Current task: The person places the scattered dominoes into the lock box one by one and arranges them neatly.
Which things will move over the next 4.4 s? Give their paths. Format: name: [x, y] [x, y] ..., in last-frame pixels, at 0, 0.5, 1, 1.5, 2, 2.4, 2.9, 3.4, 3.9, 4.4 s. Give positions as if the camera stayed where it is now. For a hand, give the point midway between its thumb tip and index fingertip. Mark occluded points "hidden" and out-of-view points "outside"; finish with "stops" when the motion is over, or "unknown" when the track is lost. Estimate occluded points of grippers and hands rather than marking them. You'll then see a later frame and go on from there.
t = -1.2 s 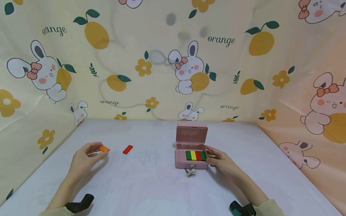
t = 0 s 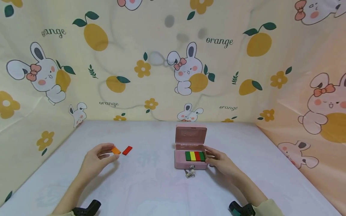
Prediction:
orange domino: [116, 151] [119, 153] [124, 154] [138, 157] [158, 153] [170, 151] [177, 151] [181, 154] [183, 155] [184, 156]
left hand: [120, 150] [123, 152] [129, 154] [142, 157] [161, 154] [174, 151] [182, 151] [185, 153] [187, 155] [188, 155]

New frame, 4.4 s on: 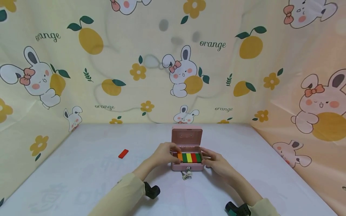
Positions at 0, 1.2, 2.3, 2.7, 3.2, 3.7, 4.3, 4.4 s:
left hand: [184, 156] [185, 157] [186, 157] [186, 157] [186, 156] [181, 153] [153, 145] [144, 143]

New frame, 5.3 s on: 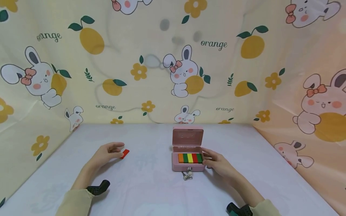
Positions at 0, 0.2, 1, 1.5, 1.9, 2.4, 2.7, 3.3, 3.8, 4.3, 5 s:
red domino: [125, 154] [125, 154] [124, 154] [124, 154] [126, 154] [125, 155] [126, 154] [126, 153] [129, 149] [136, 148] [145, 148]
left hand: [127, 148] [127, 149] [129, 152] [129, 153] [129, 154] [130, 154] [130, 154] [131, 151] [133, 148] [140, 148] [149, 147]

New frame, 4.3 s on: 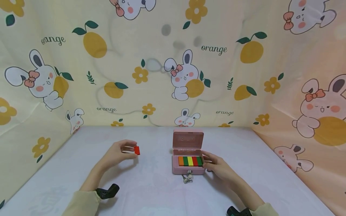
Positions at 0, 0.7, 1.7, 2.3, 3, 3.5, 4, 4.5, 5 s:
red domino: [137, 150] [146, 150] [155, 154] [163, 155] [173, 156] [175, 155] [178, 158] [180, 158] [176, 160]
left hand: [141, 150] [150, 150] [159, 154] [167, 155] [178, 156] [180, 154] [184, 157] stops

